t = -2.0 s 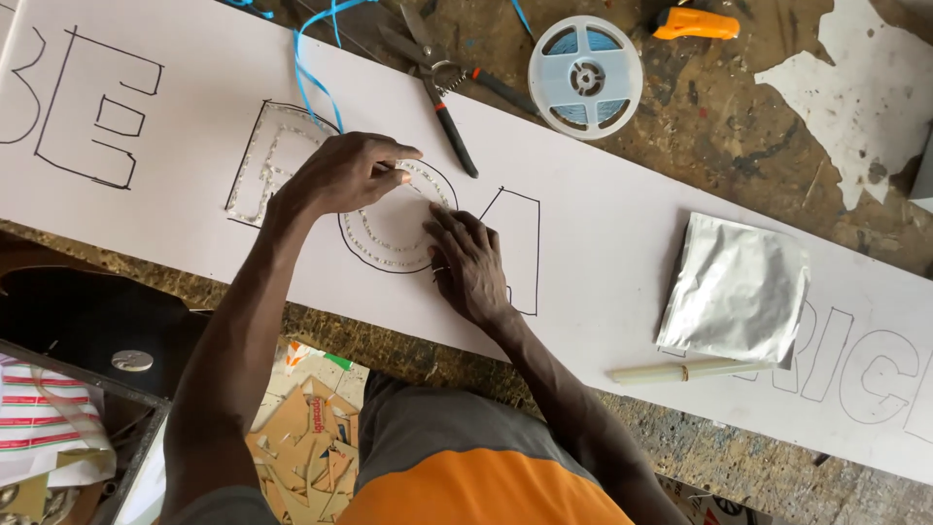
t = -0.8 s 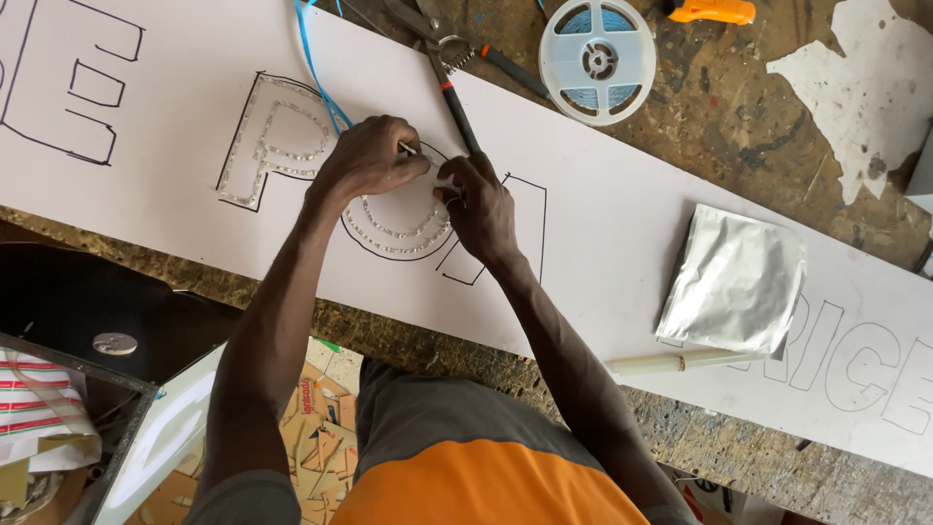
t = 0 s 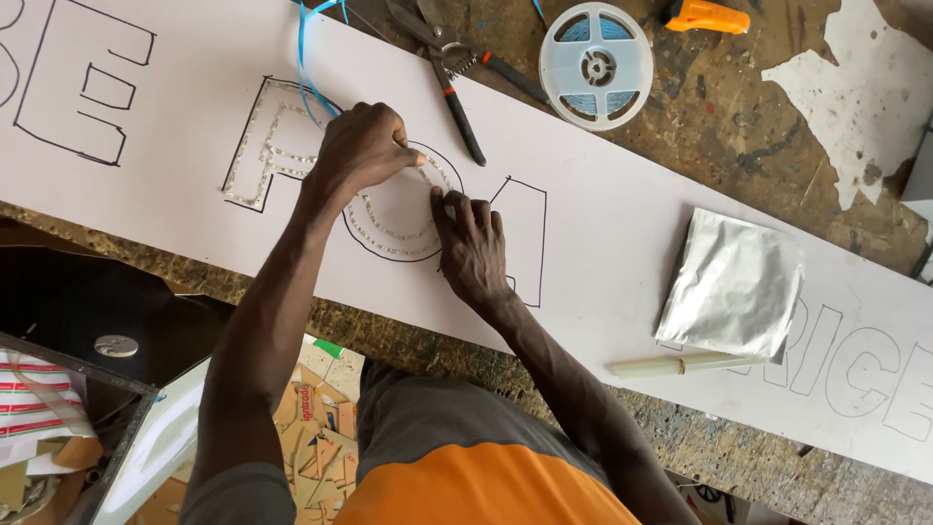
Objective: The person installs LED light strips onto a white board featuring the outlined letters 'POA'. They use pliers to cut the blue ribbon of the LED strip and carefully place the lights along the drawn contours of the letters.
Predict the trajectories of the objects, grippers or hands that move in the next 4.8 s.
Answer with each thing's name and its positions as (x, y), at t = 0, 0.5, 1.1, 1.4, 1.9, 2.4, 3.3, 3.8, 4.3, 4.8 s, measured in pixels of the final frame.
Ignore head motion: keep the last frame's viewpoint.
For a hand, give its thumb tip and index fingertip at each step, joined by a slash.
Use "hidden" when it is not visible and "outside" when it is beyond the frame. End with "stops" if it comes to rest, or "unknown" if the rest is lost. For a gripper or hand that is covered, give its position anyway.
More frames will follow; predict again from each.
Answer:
LED strip with blue backing ribbon: (312, 85) (296, 74) (298, 79) (303, 75) (305, 74) (316, 75) (312, 97) (315, 101) (309, 107) (325, 120)
left hand: (412, 161)/(406, 159) (402, 157)/(387, 158) (411, 144)/(392, 150) (405, 148)/(388, 155) (387, 153)/(371, 156) (402, 144)/(387, 147) (387, 158)/(373, 160) (370, 167)/(364, 169) (370, 166)/(349, 179) (354, 184)/(353, 184)
right hand: (460, 232)/(429, 193) (448, 228)/(422, 184) (442, 228)/(425, 173) (437, 222)/(418, 167) (438, 220)/(421, 167) (412, 177)/(416, 159) (422, 175)/(413, 176) (434, 209)/(401, 166) (424, 198)/(391, 169) (422, 195)/(390, 168)

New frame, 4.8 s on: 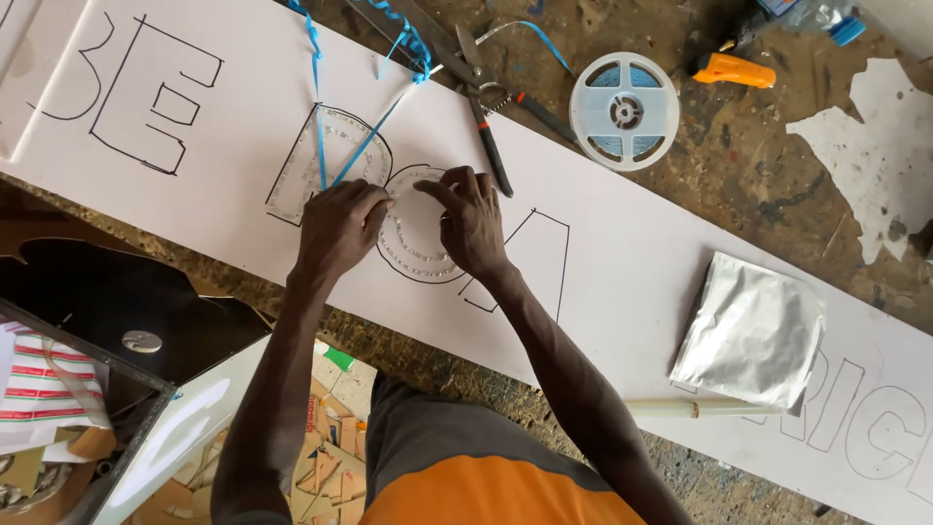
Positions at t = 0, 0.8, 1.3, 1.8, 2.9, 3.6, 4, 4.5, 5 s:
metal snips with black and orange handles: (483, 93) (483, 93) (483, 93) (483, 93) (483, 93) (479, 213) (484, 220) (478, 252) (466, 243)
LED strip with blue backing ribbon: (367, 140) (368, 150) (367, 152) (392, 171) (385, 173) (377, 198) (377, 206) (399, 187) (400, 176)
left hand: (388, 200)/(387, 201) (396, 212)/(408, 205) (407, 216)/(412, 208) (388, 233)/(392, 221) (393, 235)/(387, 223) (377, 257)/(386, 242) (390, 246)/(390, 238) (396, 215)/(398, 216) (394, 212)/(398, 216)
right hand: (450, 215)/(422, 188) (455, 217)/(420, 191) (456, 213)/(411, 193) (458, 220)/(407, 197) (491, 144)/(523, 73) (511, 266)/(470, 224) (505, 268)/(470, 239) (500, 280)/(488, 283) (484, 268)/(473, 275)

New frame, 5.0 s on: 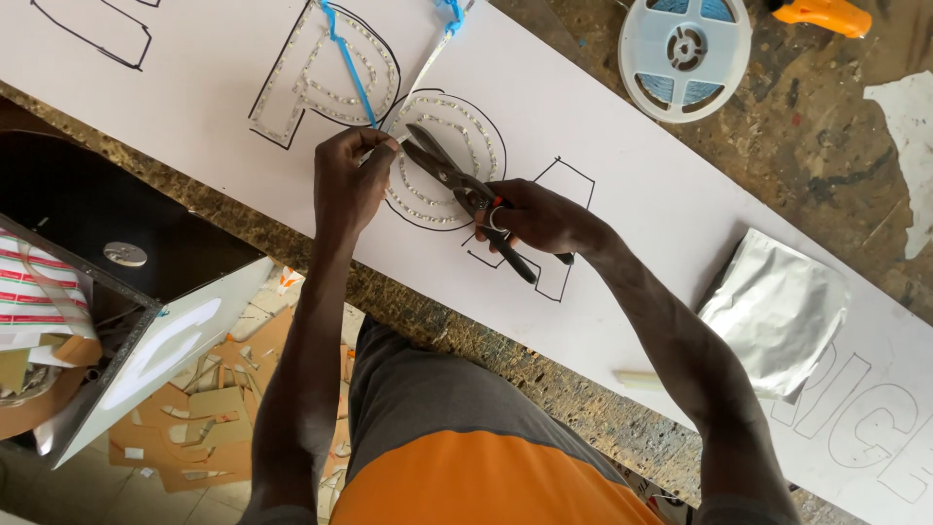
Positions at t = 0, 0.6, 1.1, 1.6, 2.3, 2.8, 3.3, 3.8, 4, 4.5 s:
metal snips with black and orange handles: (472, 194) (472, 178) (471, 172) (470, 169) (515, 169) (562, 218) (716, 300) stops
LED strip with blue backing ribbon: (402, 105) (404, 101) (404, 107) (403, 106) (405, 91) (395, 112) (423, 168) (499, 182) (519, 169) (663, 304)
white plastic reel of blue LED strip: (685, 50) (685, 50) (685, 50) (685, 50) (685, 50) (685, 50) (685, 50) (685, 50) (685, 50) (804, 184)
left hand: (392, 148)/(397, 153) (388, 149)/(393, 149) (388, 150)/(391, 151) (386, 149)/(390, 150) (408, 119)/(380, 107) (386, 148)/(373, 135) (473, 273)/(487, 261) (385, 224)/(372, 204) (197, 118)/(177, 96) (406, 147)/(377, 107)
right hand: (489, 224)/(476, 230) (486, 218)/(477, 224) (469, 208)/(477, 223) (466, 208)/(477, 224) (517, 215)/(504, 230) (541, 245)/(533, 229) (647, 254)/(714, 227) (475, 263)/(473, 251) (667, 197)/(659, 190) (763, 372)/(808, 340)

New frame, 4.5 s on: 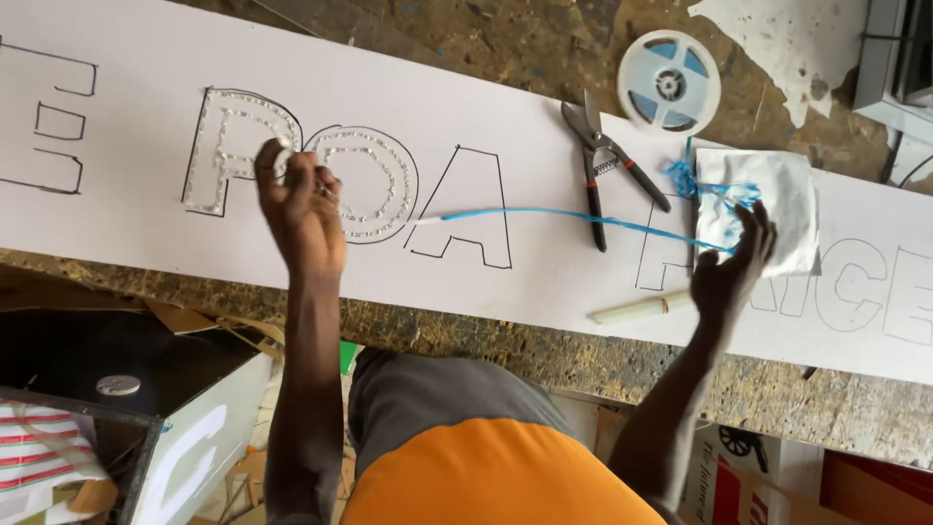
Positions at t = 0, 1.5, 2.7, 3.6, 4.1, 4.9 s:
LED strip with blue backing ribbon: (583, 216) (613, 254) (578, 256) (581, 262) (584, 276) (613, 294)
white plastic reel of blue LED strip: (668, 85) (631, 129) (631, 129) (631, 129) (631, 129) hidden
left hand: (310, 157)/(275, 134) (457, 227)/(456, 221) (404, 214)/(406, 214) (450, 268)/(449, 239) (460, 261)/(461, 258) (476, 236)/(484, 233)
right hand: (713, 254)/(731, 208) (476, 240)/(463, 231) (447, 270)/(423, 253) (454, 250)/(452, 247) (492, 253)/(517, 204) (505, 280)/(500, 289)

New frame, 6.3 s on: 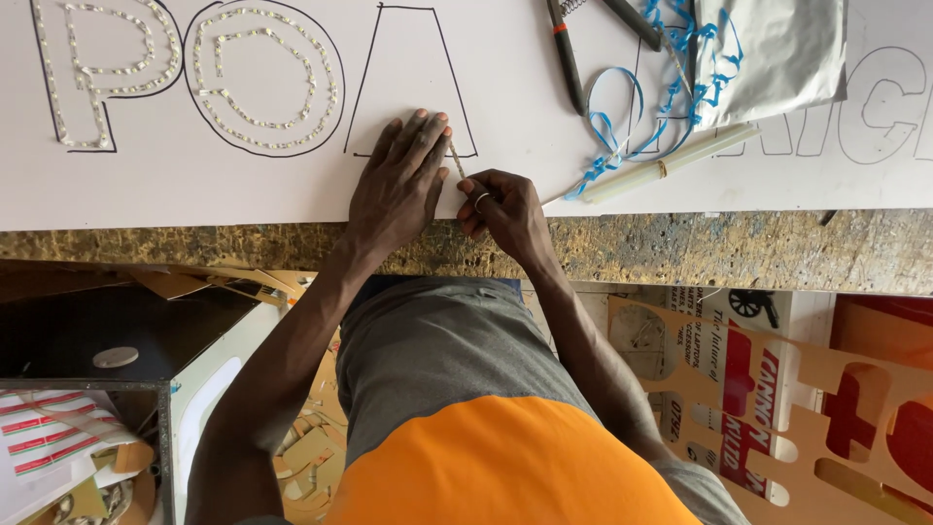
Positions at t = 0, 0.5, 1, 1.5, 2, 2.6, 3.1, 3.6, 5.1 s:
LED strip with blue backing ribbon: (598, 169) (618, 163) (616, 158) (625, 150) (613, 159) stops
left hand: (446, 167)/(451, 131) (448, 170)/(454, 139) (438, 167)/(459, 146) (452, 150)/(455, 151) (453, 151)/(455, 149) (444, 149)/(452, 136) (450, 151)/(456, 146) (450, 150)/(454, 145) (440, 150)/(445, 150)
right hand: (462, 183)/(457, 188) (479, 174)/(471, 171) (469, 170)/(471, 177) (563, 151)/(552, 125) (461, 165)/(467, 145) (464, 159)/(467, 155) (464, 160)/(466, 157) (470, 149)/(470, 149) (478, 152)/(484, 143)

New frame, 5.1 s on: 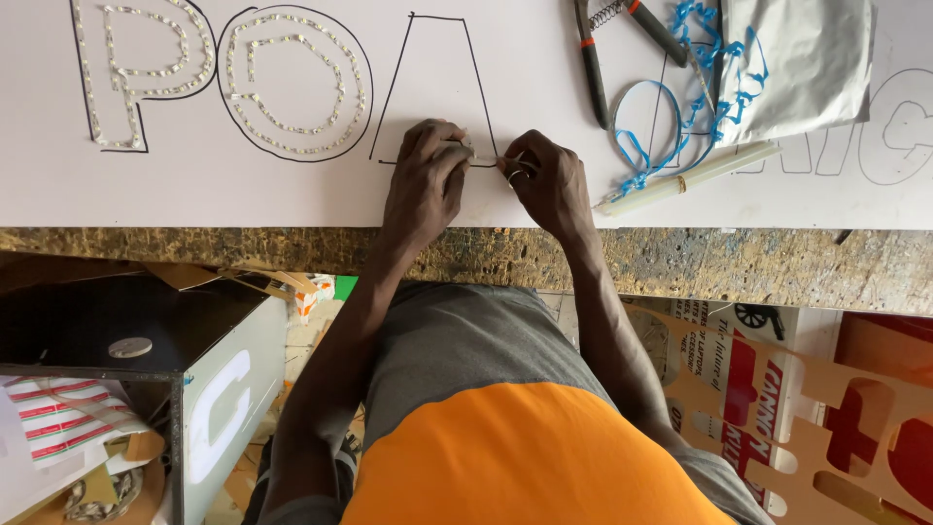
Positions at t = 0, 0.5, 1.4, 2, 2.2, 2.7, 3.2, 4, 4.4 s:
LED strip with blue backing ribbon: (633, 179) (635, 179) (623, 148) (628, 122) (620, 88) (578, 60) (573, 57) outside outside
left hand: (464, 162)/(470, 161) (488, 162)/(488, 160) (473, 173)/(490, 158) (471, 172)/(492, 153) (468, 172)/(489, 152) (470, 174)/(489, 151) (470, 174)/(491, 148) (452, 67)/(450, 45) (470, 19)/(465, 11)
right hand: (501, 164)/(508, 156) (514, 158)/(505, 150) (497, 135)/(482, 129) (500, 101)/(493, 100) (497, 61)/(487, 65) (475, 43)/(468, 54) (483, 46)/(468, 57) (497, 31)/(485, 4) (497, 115)/(466, 63)

